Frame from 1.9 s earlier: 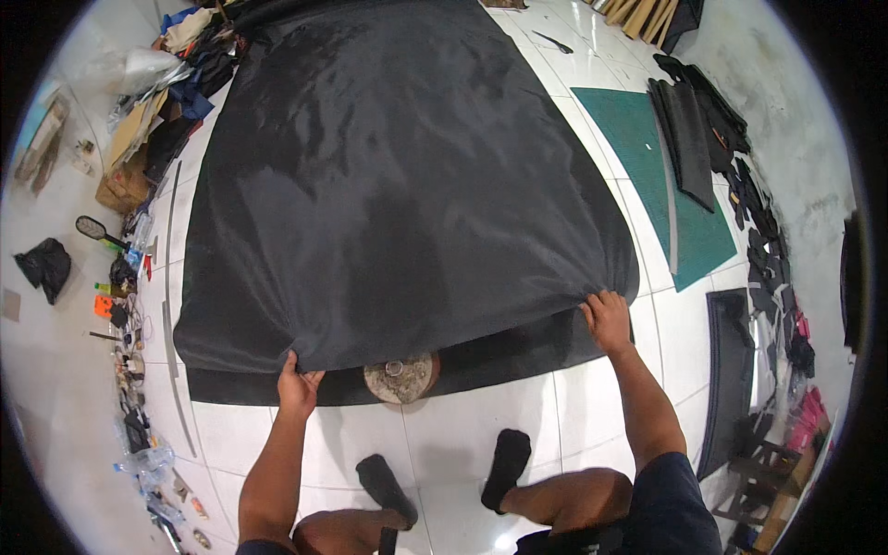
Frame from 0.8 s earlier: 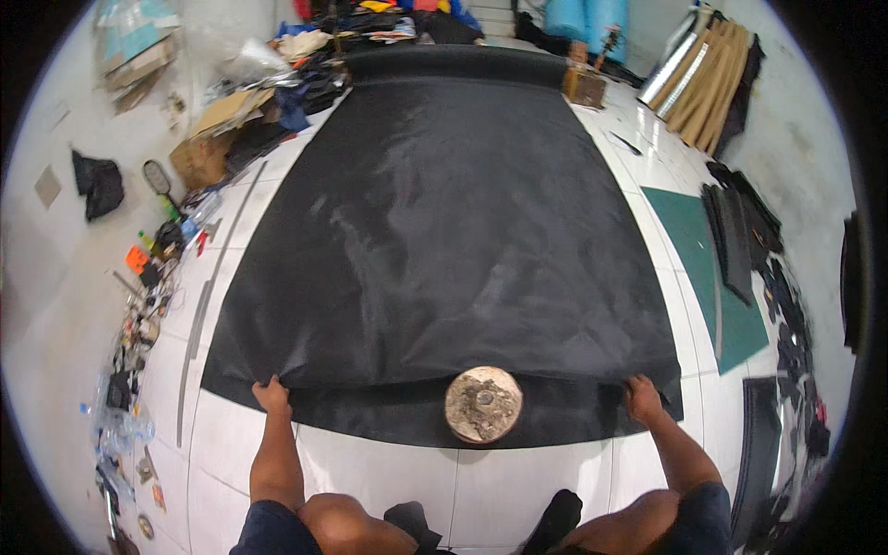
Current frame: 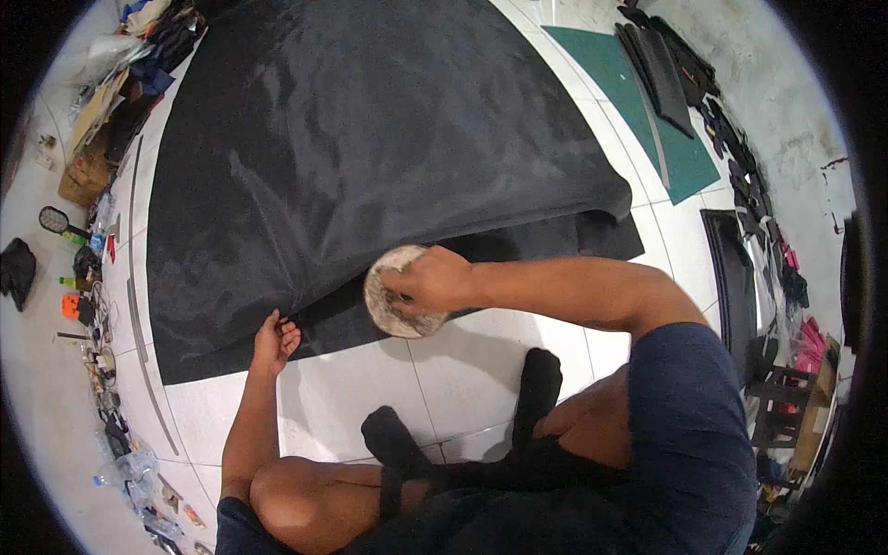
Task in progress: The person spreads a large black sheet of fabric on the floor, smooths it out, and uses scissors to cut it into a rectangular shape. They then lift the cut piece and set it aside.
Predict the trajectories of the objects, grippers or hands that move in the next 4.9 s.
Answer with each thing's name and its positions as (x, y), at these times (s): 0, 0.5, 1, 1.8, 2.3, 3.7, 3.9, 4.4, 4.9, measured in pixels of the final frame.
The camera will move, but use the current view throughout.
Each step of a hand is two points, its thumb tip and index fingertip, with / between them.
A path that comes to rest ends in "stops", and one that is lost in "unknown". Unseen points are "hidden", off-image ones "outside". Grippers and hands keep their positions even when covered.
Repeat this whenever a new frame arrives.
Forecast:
large black fabric sheet: (375, 146) (384, 191) (416, 169) (439, 169) (445, 171) (362, 229) (356, 218) (361, 216) (395, 203)
round red can weight: (402, 293) (461, 393) (470, 389) stops
left hand: (276, 311)/(286, 321) (280, 329)/(287, 331) (274, 327)/(279, 338) (267, 346)/(276, 353) (266, 350)/(273, 356) (275, 351)/(281, 359) (274, 355)/(279, 363) (280, 358)/(286, 365) (300, 364)/(288, 354)
right hand: (401, 307)/(402, 284) (467, 407)/(462, 381) (562, 318)/(570, 308) (634, 252)/(644, 254) (630, 248)/(640, 251) (649, 243)/(650, 244) (647, 242)/(649, 242) (652, 239)/(652, 239) (664, 239)/(664, 231)

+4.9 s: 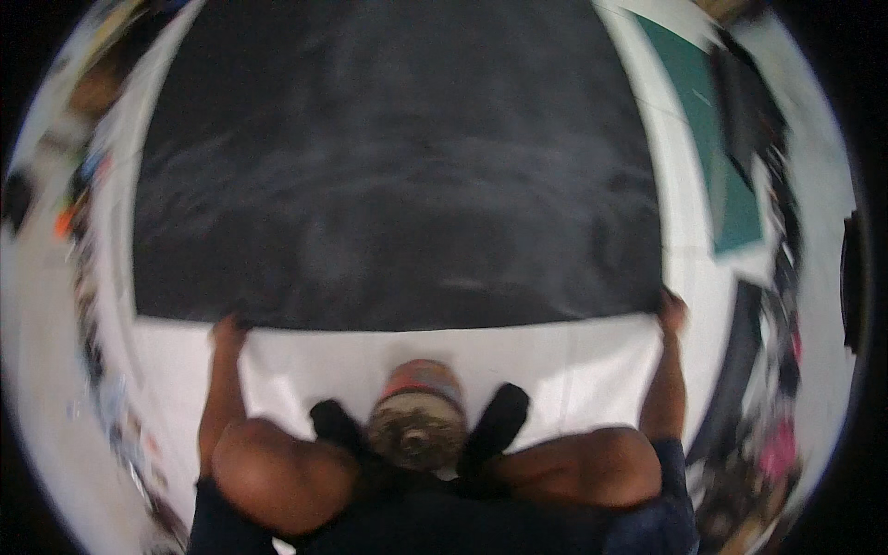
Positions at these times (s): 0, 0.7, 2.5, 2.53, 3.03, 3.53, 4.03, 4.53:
large black fabric sheet: (395, 166) (442, 166) (312, 178) (311, 174) (352, 167) (384, 33) stops
round red can weight: (418, 416) (418, 416) (415, 422) (417, 423) (404, 296) (413, 272) stops
left hand: (262, 322)/(253, 309) (213, 308)/(216, 313) (235, 318)/(237, 322) (236, 315)/(239, 319) (229, 323)/(236, 330) (298, 374)/(288, 362) (169, 439)/(176, 418) unknown
right hand: (686, 291)/(688, 282) (660, 299)/(660, 301) (434, 447)/(428, 430) (435, 442)/(431, 426) (413, 322)/(440, 309) (428, 363)/(435, 303) (676, 536)/(673, 531) (800, 367)/(793, 372)

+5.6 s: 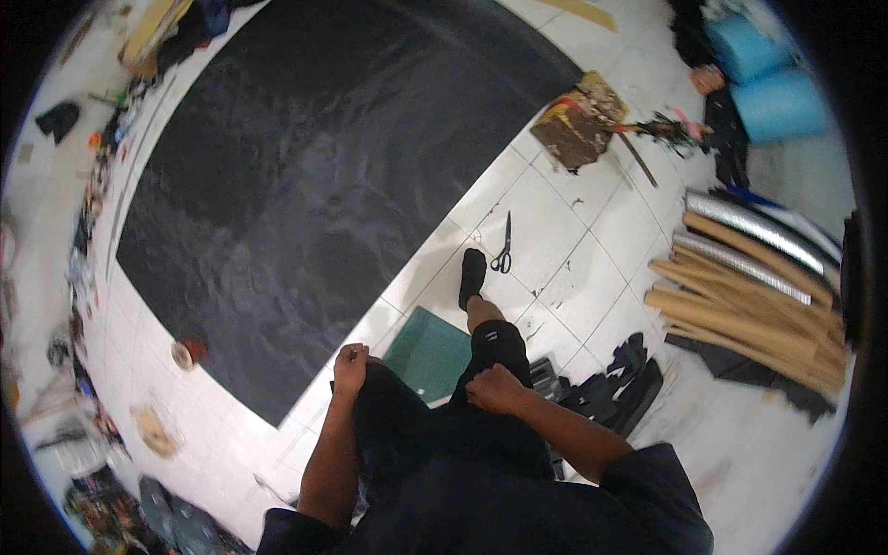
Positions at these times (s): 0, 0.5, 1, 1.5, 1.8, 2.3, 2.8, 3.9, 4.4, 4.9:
large black fabric sheet: (312, 180) (312, 180) (368, 197) (360, 200) (343, 179) (331, 166) (361, 184) (366, 185) (364, 183) (359, 178)
black tailor's scissors: (504, 247) (501, 239) (501, 244) (501, 224) (512, 226) (514, 218) (475, 235) (460, 231) (454, 226) (446, 221)
left hand: (367, 349)/(363, 348) (425, 275)/(418, 265) (427, 240)/(423, 229) (433, 234)/(431, 228) (437, 231)/(436, 226) stops
right hand: (471, 406)/(473, 393) (489, 253)/(487, 246) (456, 200)/(446, 197) (487, 237)/(492, 233) (482, 257)/(488, 257) (473, 247)/(481, 249) (482, 252)/(490, 256) (469, 249)/(480, 253) (463, 243)/(474, 247) (455, 237)/(465, 240)

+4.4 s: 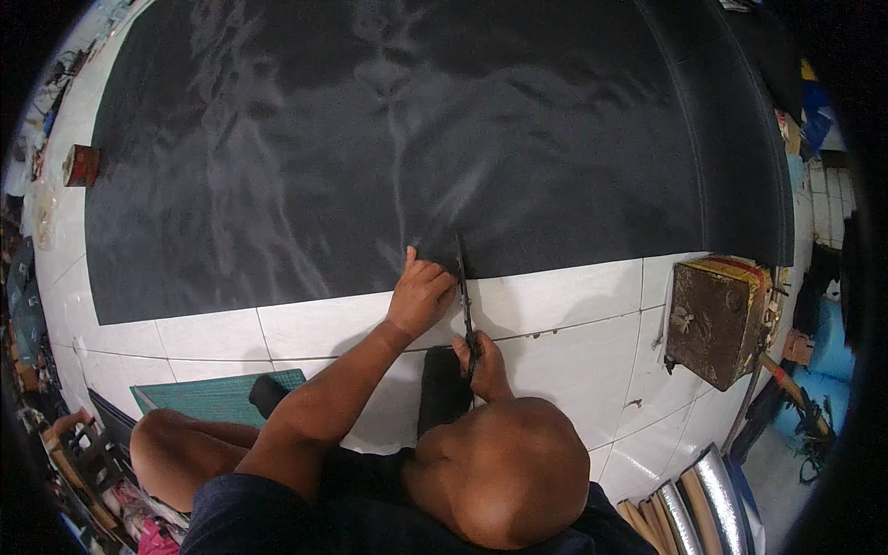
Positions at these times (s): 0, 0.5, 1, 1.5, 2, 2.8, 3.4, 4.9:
large black fabric sheet: (409, 139) (409, 124) (402, 113) (402, 97) (403, 60) (405, 88) (397, 41) (386, 37)
black tailor's scissors: (466, 305) (462, 288) (458, 260) (457, 241) (459, 227) (449, 154) (443, 125) (422, 6)
left hand: (448, 290)/(452, 284) (446, 289)/(448, 284) (439, 293)/(446, 280) (441, 295)/(445, 275) (438, 314)/(441, 282) (439, 320)/(442, 279) (451, 324)/(458, 283) (453, 324)/(459, 280)
right hand: (455, 341)/(465, 356) (452, 320)/(463, 337) (446, 297)/(457, 318) (446, 272)/(451, 296) (443, 257)/(454, 281) (435, 176)/(444, 211) (432, 159)/(438, 189) (409, 24)/(420, 48)

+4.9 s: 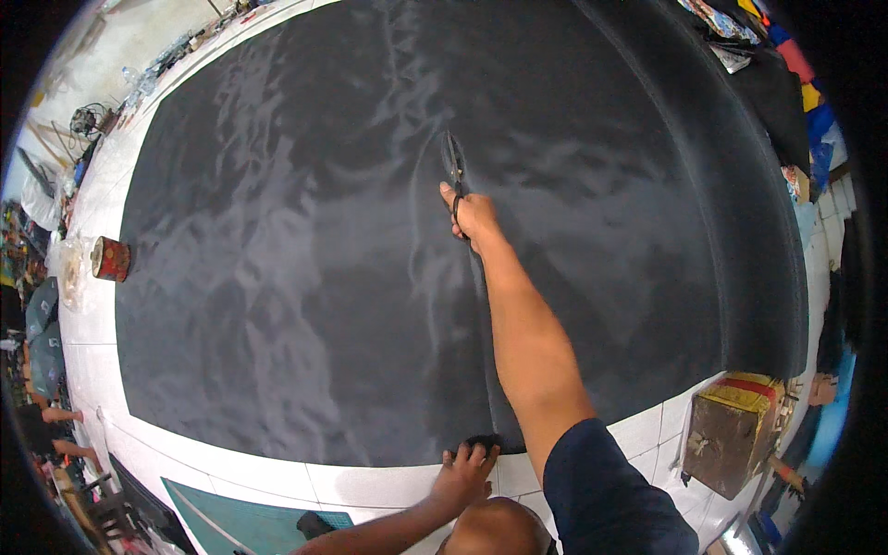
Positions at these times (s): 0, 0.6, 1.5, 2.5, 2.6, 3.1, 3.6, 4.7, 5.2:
large black fabric sheet: (423, 229) (413, 219) (396, 125) (396, 92) (396, 92) (409, 110) (398, 110) (400, 155) (406, 168)
black tailor's scissors: (457, 176) (454, 176) (443, 127) (425, 53) (430, 53) (427, 61) (420, 32) outside outside
left hand: (488, 482)/(494, 445) (469, 263)/(437, 232) (474, 286)/(442, 255) (456, 256)/(426, 238) (424, 169)/(402, 161) (404, 84)/(384, 73) (405, 92)/(385, 81) (409, 102)/(387, 92) (410, 97)/(389, 87)
right hand: (442, 186)/(454, 213) (445, 190)/(456, 216) (431, 138)/(445, 164) (415, 65)/(426, 81) (420, 65)/(430, 82) (417, 64)/(428, 81) (412, 38)/(421, 55) (404, 4)/(413, 15) outside/(415, 9)

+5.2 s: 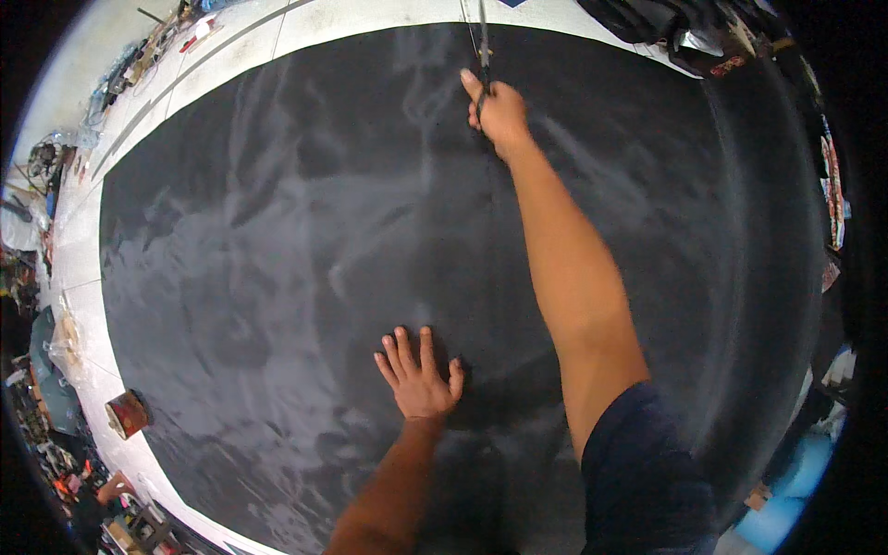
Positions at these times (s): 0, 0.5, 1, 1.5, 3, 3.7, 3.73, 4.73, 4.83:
large black fabric sheet: (423, 271) (445, 296) (445, 296) (445, 296) (679, 506) hidden hidden hidden hidden
black tailor's scissors: (483, 53) (558, 473) (563, 472) outside outside outside outside outside hidden
left hand: (452, 361)/(423, 330) (452, 351)/(422, 322) (414, 454)/(394, 429) outside outside unknown
right hand: (462, 83)/(475, 109) (544, 478)/(575, 472) (539, 463)/(568, 455) outside outside unknown

